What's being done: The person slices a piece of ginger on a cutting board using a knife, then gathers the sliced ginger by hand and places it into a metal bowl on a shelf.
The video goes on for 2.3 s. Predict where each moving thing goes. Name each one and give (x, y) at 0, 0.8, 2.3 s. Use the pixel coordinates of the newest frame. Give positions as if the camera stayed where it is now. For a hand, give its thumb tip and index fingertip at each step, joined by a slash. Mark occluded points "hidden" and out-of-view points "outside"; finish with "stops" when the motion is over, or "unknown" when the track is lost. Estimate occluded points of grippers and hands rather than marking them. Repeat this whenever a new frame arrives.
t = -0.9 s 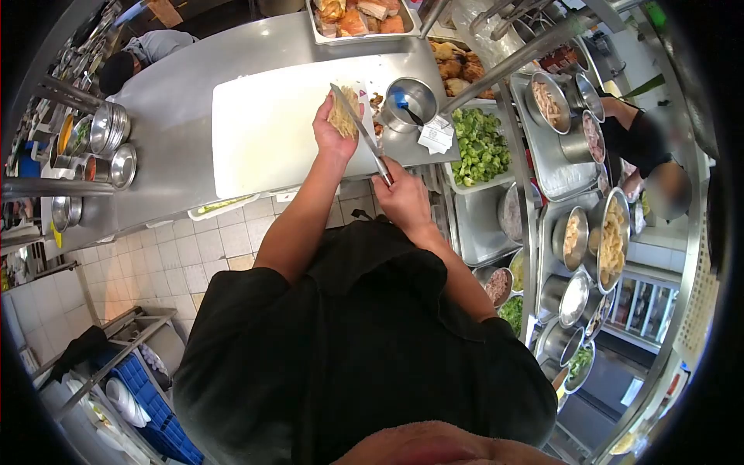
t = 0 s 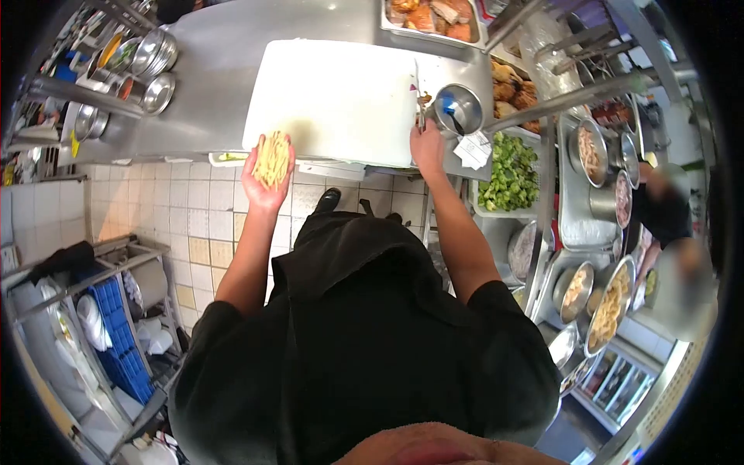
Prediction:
bunch of julienned ginger: (271, 159) (188, 196) hidden
steel cleaver knife: (418, 98) (314, 127) (344, 101)
left hand: (253, 149)/(261, 133) (167, 193)/(173, 173) unknown
right hand: (415, 129)/(423, 123) (324, 147)/(321, 128) (353, 140)/(359, 119)

